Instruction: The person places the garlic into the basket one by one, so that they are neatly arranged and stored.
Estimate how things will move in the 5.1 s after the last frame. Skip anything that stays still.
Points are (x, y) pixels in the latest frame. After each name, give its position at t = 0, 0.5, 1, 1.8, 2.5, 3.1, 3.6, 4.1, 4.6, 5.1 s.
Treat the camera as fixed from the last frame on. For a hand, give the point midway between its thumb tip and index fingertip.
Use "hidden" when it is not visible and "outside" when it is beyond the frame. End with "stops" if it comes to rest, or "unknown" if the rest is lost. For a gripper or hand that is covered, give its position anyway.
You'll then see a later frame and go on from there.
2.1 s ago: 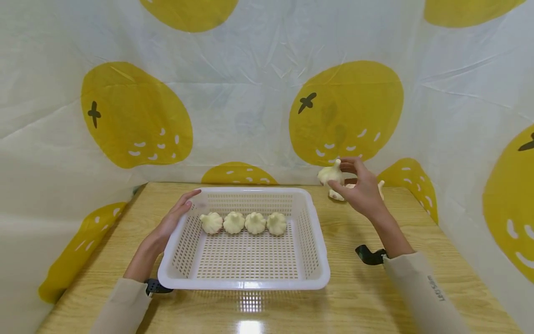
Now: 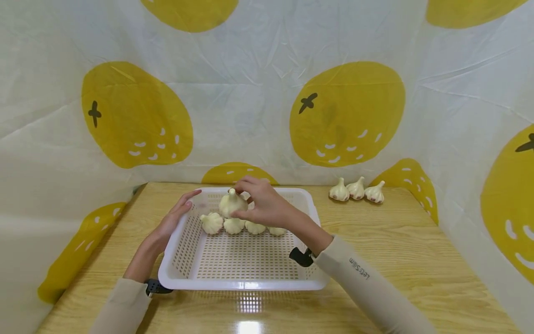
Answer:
white garlic bulb: (232, 205) (211, 225) (207, 236) (209, 248) stops
right hand: (235, 206) (214, 226) (208, 236) (211, 247) (212, 244) (214, 244) (215, 241) (216, 241) (216, 228) (234, 201)

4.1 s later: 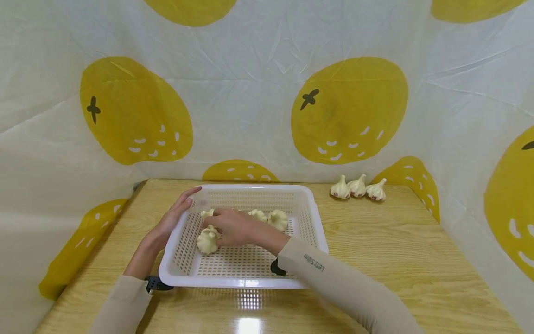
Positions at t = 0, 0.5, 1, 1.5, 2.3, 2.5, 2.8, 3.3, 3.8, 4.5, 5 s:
right hand: (215, 238) (216, 224) (233, 198) (278, 172) (369, 154) (385, 156) (392, 165) (389, 178) (383, 185) (384, 189) (383, 190)

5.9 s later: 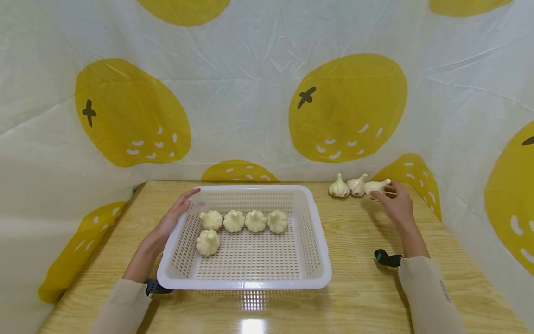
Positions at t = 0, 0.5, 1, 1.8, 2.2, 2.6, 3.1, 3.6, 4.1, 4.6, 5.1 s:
white garlic bulb: (375, 189) (364, 180) (347, 176) (305, 185) (281, 190) (253, 204) (237, 224) (234, 235) (231, 239) stops
right hand: (384, 184) (372, 176) (354, 174) (313, 186) (285, 190) (255, 205) (240, 225) (237, 234) (237, 240) stops

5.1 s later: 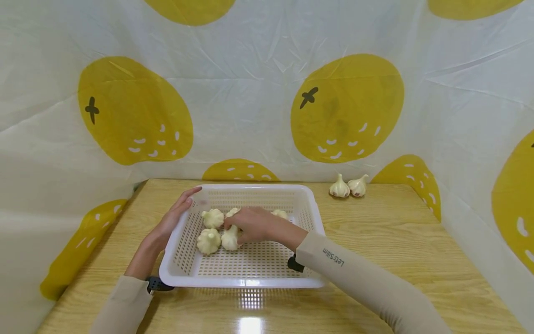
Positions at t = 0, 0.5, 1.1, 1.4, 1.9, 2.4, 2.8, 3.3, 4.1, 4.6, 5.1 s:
right hand: (237, 239) (237, 237) (235, 230) (241, 219) (282, 189) (342, 165) (367, 169) (363, 186) (363, 188) (367, 188) (366, 185)

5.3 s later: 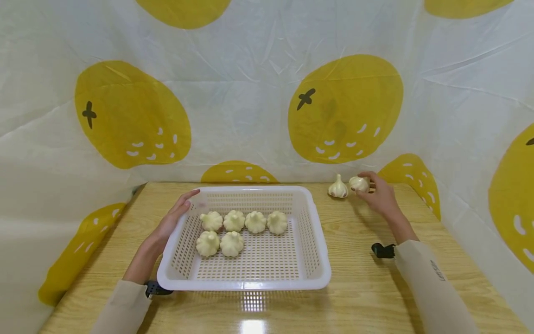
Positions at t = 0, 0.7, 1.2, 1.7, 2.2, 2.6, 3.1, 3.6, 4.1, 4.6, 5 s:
white garlic bulb: (359, 185) (342, 171) (316, 172) (288, 180) (266, 193) (257, 209) (258, 229) (260, 243) stops
right hand: (364, 183) (345, 174) (320, 176) (292, 184) (269, 199) (261, 216) (260, 232) (260, 236) stops

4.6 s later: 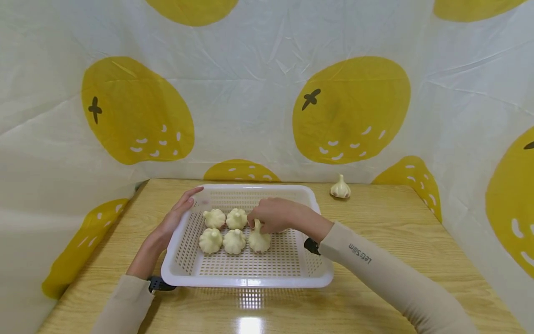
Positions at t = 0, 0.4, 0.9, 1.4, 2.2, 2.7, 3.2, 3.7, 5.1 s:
right hand: (263, 232) (265, 233) (261, 232) (266, 222) (322, 167) (352, 165) (352, 179) (348, 183) (352, 175)

